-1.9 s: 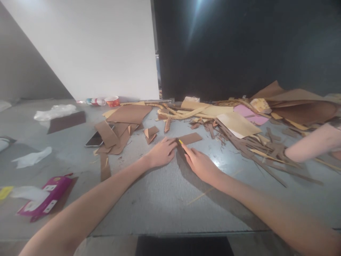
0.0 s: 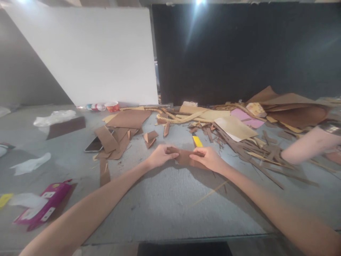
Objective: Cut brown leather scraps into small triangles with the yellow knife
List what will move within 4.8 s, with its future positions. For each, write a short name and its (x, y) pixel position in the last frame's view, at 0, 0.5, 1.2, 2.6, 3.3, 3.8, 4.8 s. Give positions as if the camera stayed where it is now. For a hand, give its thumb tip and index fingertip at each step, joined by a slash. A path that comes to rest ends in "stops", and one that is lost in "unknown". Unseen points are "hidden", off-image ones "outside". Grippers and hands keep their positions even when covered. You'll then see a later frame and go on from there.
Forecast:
yellow utility knife: (197, 142) (197, 142) (197, 142) (206, 131) (188, 150) (188, 152) (186, 150)
brown leather strip: (186, 158) (189, 158) (188, 158) (188, 147) (186, 141) stops
left hand: (180, 155)/(179, 154) (180, 156)/(179, 156) (182, 157)/(177, 158) (171, 156)/(181, 154) stops
right hand: (190, 155)/(194, 160) (190, 157)/(194, 161) (191, 157)/(195, 161) (210, 136)/(207, 131) (191, 153)/(190, 148) (188, 159)/(187, 149) (186, 156)/(184, 147)

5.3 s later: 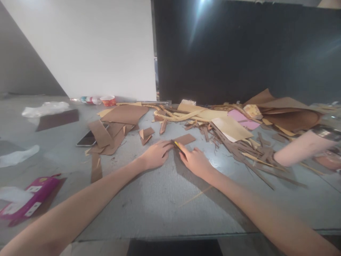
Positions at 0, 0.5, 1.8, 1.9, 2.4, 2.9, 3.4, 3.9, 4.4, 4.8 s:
yellow utility knife: (180, 146) (179, 146) (187, 154) (187, 153) (187, 153) (189, 139) (183, 145) (184, 144) (200, 139) (204, 141)
brown leather strip: (184, 140) (184, 139) (183, 140) (183, 140) (183, 139) (182, 151) (181, 153) (181, 153) (184, 153) (182, 158)
left hand: (167, 152)/(177, 147) (166, 153)/(175, 150) (166, 153)/(173, 150) (166, 153)/(173, 150) (167, 153)/(174, 150) (166, 153)/(174, 154) (166, 151)/(173, 154) (167, 152)/(177, 149) (167, 157)/(179, 153) (165, 157)/(177, 156)
right hand: (181, 154)/(178, 143) (182, 152)/(178, 143) (191, 159)/(184, 156) (191, 159)/(184, 154) (189, 157)/(184, 149) (190, 146)/(190, 141) (186, 151)/(186, 151) (186, 148)/(185, 147) (194, 146)/(191, 140) (179, 164)/(180, 161)

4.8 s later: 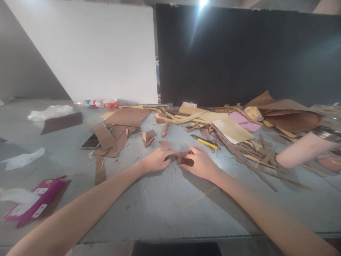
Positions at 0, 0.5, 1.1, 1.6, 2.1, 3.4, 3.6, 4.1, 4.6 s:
brown leather strip: (184, 160) (182, 158) (181, 155) (183, 155) stops
left hand: (168, 158)/(180, 158) (168, 158)/(180, 158) (169, 158)/(182, 154) (169, 159)/(185, 155) (168, 159)/(185, 156) (173, 158)/(186, 155) (173, 157)/(185, 154) (171, 154)/(179, 153) (176, 162)/(186, 159)
right hand: (181, 165)/(183, 163) (183, 163)/(185, 163) (186, 155)/(186, 159) (187, 155)/(190, 159) stops

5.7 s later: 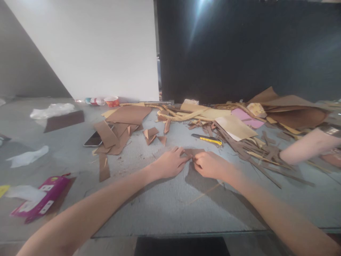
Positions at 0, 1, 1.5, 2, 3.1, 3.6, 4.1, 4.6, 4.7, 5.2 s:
yellow utility knife: (208, 140) (201, 137) (189, 149) (185, 149) (190, 155) (198, 146) (203, 140) stops
brown leather strip: (193, 153) (185, 144) (186, 143) (186, 143) (186, 144) (190, 154) (190, 154) (191, 153) (191, 153) (183, 151)
small brown leather offcut: hidden hidden hidden hidden hidden (174, 146) (176, 147) (169, 143) stops
left hand: (185, 163)/(192, 157) (175, 154)/(181, 147) (174, 154)/(181, 148) (173, 152)/(179, 150) (174, 153)/(180, 150) (173, 152)/(180, 149) (173, 154)/(182, 150) (171, 151)/(176, 151) (170, 150)/(175, 151) (179, 142)/(182, 146)
right hand: (196, 163)/(199, 169) (204, 143)/(204, 139) (192, 157)/(187, 145) (187, 159)/(183, 146) (192, 160)/(185, 149) (200, 151)/(194, 142) (205, 144)/(201, 137) (190, 157)/(187, 156) (193, 157)/(187, 155) (193, 154)/(187, 156)

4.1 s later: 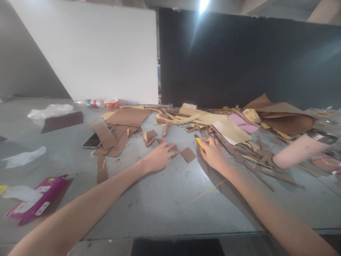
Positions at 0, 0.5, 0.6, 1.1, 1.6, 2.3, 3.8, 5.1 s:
brown leather strip: (188, 154) (188, 156) (189, 156) (181, 154) (182, 154) (182, 154) (183, 155) (182, 157)
small brown leather offcut: (174, 150) (168, 145) stops
left hand: (171, 157)/(180, 152) (169, 154)/(174, 154) (169, 153)/(173, 154) (177, 145)/(180, 148) (183, 155)/(186, 157) (186, 158)/(186, 160) (184, 157)/(183, 157) (186, 161)/(183, 163)
right hand: (202, 147)/(199, 140) (188, 160)/(185, 159) (190, 159)/(184, 158) (190, 156)/(185, 159) (186, 156)/(187, 158) (185, 156)/(186, 154) (185, 157)/(190, 163) (186, 156)/(186, 161)

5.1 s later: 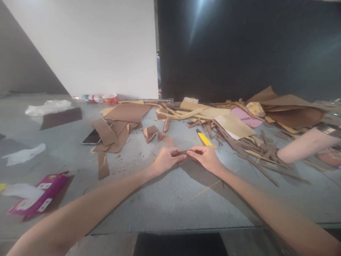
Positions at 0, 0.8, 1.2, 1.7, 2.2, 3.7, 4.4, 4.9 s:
left hand: (188, 157)/(185, 158) (188, 155)/(184, 162) (187, 154)/(184, 163) (185, 151)/(184, 159) (186, 153)/(184, 158) (186, 152)/(183, 157) (179, 143)/(179, 151) (185, 149)/(181, 156)

